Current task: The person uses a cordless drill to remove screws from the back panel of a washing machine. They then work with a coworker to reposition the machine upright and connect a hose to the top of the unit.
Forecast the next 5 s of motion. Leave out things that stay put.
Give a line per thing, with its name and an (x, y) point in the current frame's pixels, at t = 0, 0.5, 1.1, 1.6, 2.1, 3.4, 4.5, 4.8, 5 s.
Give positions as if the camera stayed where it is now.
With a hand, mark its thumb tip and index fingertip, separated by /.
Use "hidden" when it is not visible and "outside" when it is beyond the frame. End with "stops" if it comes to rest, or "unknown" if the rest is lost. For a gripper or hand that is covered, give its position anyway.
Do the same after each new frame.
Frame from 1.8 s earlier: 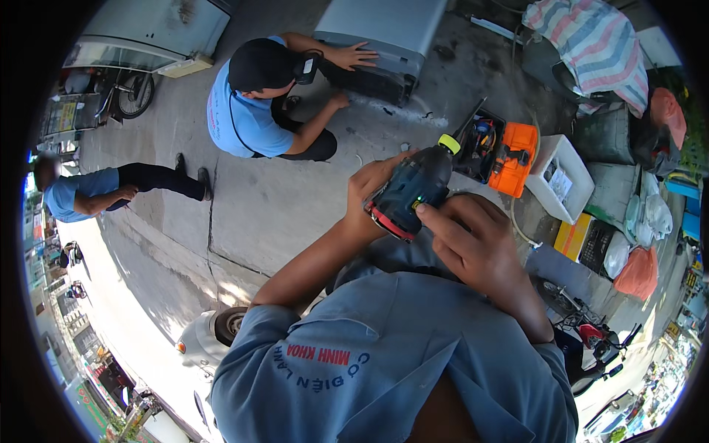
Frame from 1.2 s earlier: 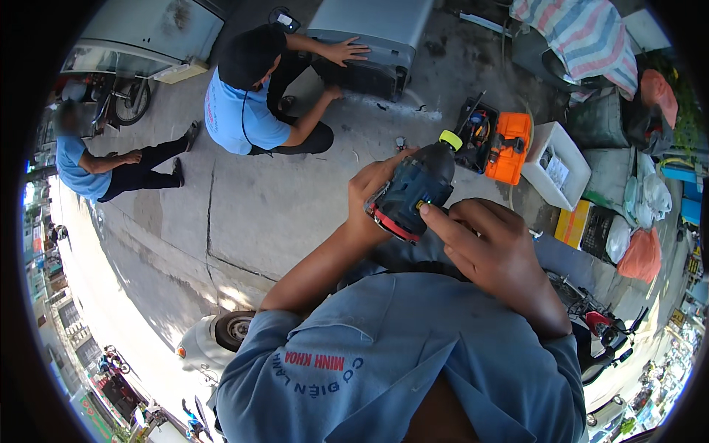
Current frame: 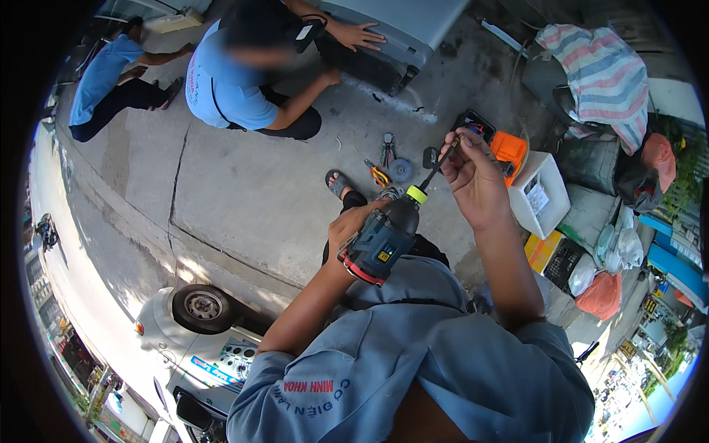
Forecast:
blue cordless drill with yellow collar: (383, 237) (372, 110) (386, 124) (390, 121) (380, 110) (393, 126) (413, 138) (426, 137) (430, 134)
small metal screw: (459, 137) (401, 75) (400, 85) (402, 76) (401, 75) hidden hidden hidden hidden
left hand: (393, 220)/(389, 207) (384, 119)/(378, 115) (393, 126)/(388, 119) (394, 118)/(389, 114) (391, 113)/(388, 107) (403, 130)/(400, 125) (416, 145)/(414, 140) (421, 142)/(425, 131) (426, 140)/(429, 127)
right hand: (466, 143)/(461, 132) (406, 76)/(404, 73) (403, 89)/(402, 86) (404, 81)/(402, 76) (404, 84)/(402, 80) (496, 182)/(498, 182) (481, 191)/(481, 193) (493, 189)/(492, 190) (489, 139)/(490, 136)

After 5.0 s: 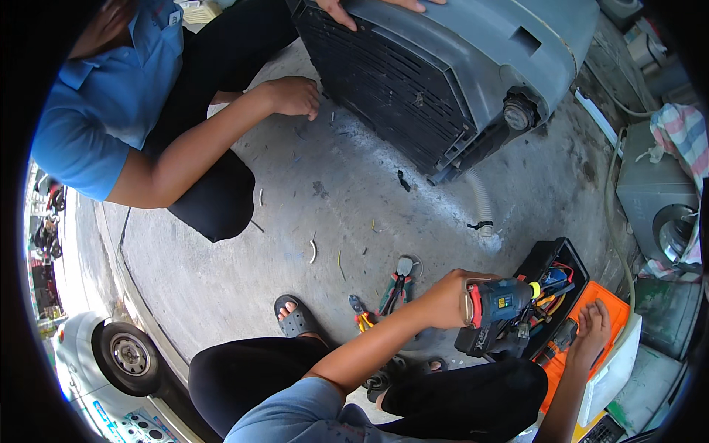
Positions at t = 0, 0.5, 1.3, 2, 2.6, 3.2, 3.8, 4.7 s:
blue cordless drill with yellow collar: (500, 300) (446, 274) (440, 255) (321, 137) (321, 119) (310, 109) (304, 107) (359, 226)
small metal screw: hidden (549, 216) (557, 210) (364, 41) (364, 32) (357, 32) (355, 30) hidden
left hand: (485, 316)/(503, 282) (453, 299)/(456, 260) (462, 287)/(465, 253) (347, 150)/(332, 134) (348, 131)/(332, 114) (339, 122)/(333, 111) (334, 116)/(331, 102) (370, 224)/(376, 217)
right hand: (596, 309)/(597, 300) (563, 217)/(556, 210) (567, 210)/(559, 199) (372, 41)/(363, 41) (367, 34)/(364, 34) (405, 129)/(390, 134) (489, 221)/(476, 221) (565, 356)/(565, 359)

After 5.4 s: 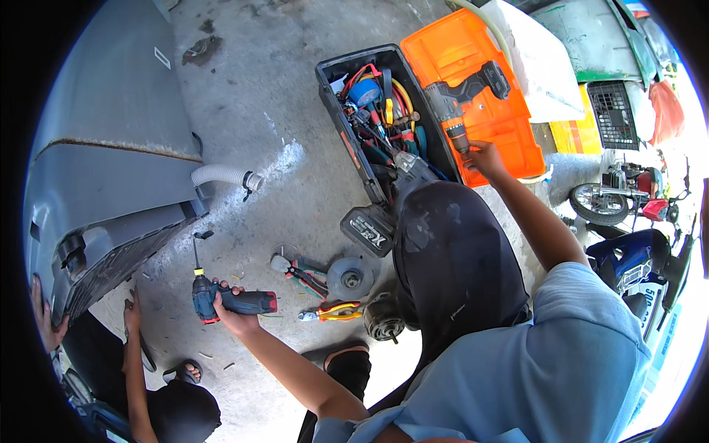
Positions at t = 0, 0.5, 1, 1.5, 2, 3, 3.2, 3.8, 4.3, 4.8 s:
blue cordless drill with yellow collar: (215, 299) (221, 290) (230, 282) (225, 293) (218, 311) (224, 306) (227, 305) (216, 307) (229, 281) (231, 263)
small metal screw: hidden hidden hidden hidden (183, 232) (190, 230) (192, 229) (171, 258) (197, 229) (198, 210)
left hand: (218, 293)/(215, 280) (225, 285)/(221, 271) (234, 280)/(231, 268) (234, 296)/(230, 269) (232, 316)/(220, 285) (235, 311)/(228, 281) (236, 310)/(231, 280) (215, 305)/(212, 287) (231, 277)/(230, 268) (230, 257)/(231, 248)
right hand: (467, 154)/(463, 149) (471, 158)/(470, 153) (474, 148)/(477, 151) (455, 95)/(452, 97) (184, 227)/(181, 231) (191, 226)/(191, 226) (191, 226)/(191, 225) (178, 258)/(177, 256) (200, 233)/(199, 228) (208, 220)/(205, 207)

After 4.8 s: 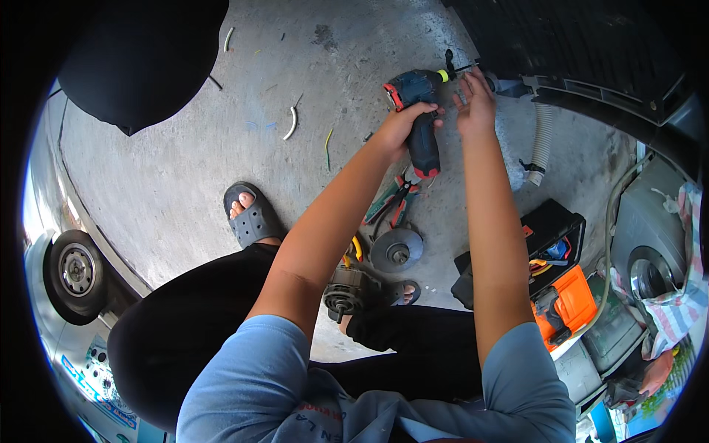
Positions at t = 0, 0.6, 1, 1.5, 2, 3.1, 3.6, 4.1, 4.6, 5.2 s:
blue cordless drill with yellow collar: (415, 102) (418, 101) (423, 103) (420, 102) (419, 99) (421, 106) (423, 105) (424, 105) (414, 147) (409, 163)
left hand: (432, 106)/(437, 106) (434, 106)/(439, 107) (439, 102)/(444, 109) (437, 103)/(441, 104) (439, 104)/(444, 105) (442, 114)/(441, 117) (445, 112)/(444, 114) (439, 110)/(441, 105) (423, 161)/(432, 143) (414, 177)/(422, 162)
right hand: (469, 75)/(474, 68) (468, 77)/(474, 68) (468, 83)/(469, 73) (477, 150)/(488, 132) (457, 157)/(486, 136) unknown

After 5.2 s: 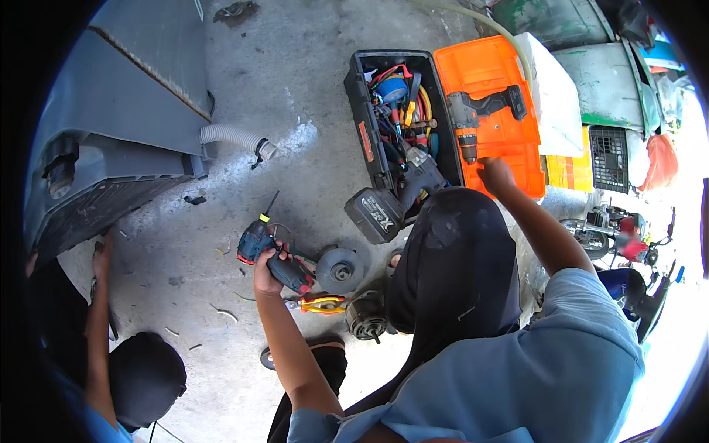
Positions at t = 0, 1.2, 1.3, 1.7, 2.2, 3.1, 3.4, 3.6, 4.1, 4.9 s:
blue cordless drill with yellow collar: (264, 248) (232, 254) (219, 260) (223, 273) (227, 272) (227, 265) (199, 280) (190, 292) (154, 279) (145, 264)
small metal screw: hidden (319, 152) (275, 166) (248, 176) (252, 175) (242, 158) (168, 205) (145, 233) (120, 252) hidden
left hand: (272, 250)/(270, 231) (254, 269)/(249, 233) (248, 273)/(239, 234) (254, 282)/(239, 243) (257, 280)/(243, 244) (252, 275)/(238, 237) (215, 281)/(203, 251) (198, 288)/(187, 267) (153, 271)/(149, 262) (144, 254)/(142, 249)
right hand: (481, 170)/(480, 163) (330, 150)/(322, 141) (286, 163)/(274, 161) (258, 171)/(246, 168) (260, 167)/(249, 164) (243, 159)/(232, 148) (166, 208)/(156, 178) (169, 227)/(164, 198) (243, 178)/(244, 149) unknown

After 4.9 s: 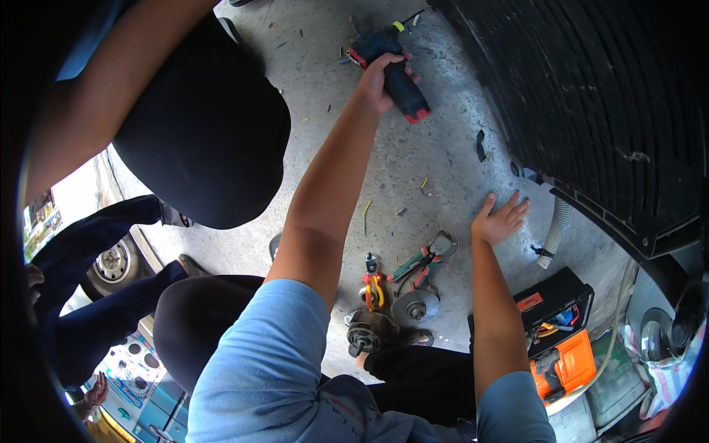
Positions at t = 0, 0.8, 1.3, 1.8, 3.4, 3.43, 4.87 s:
blue cordless drill with yellow collar: (383, 56) (384, 54) (372, 48) (375, 48) (397, 181) (394, 179) (403, 168)
left hand: (400, 59)/(403, 52) (399, 54)/(403, 48) (389, 50)/(397, 42) (388, 48)/(397, 41) (423, 185)/(411, 174) (419, 185)/(408, 174) (416, 181)/(410, 177)

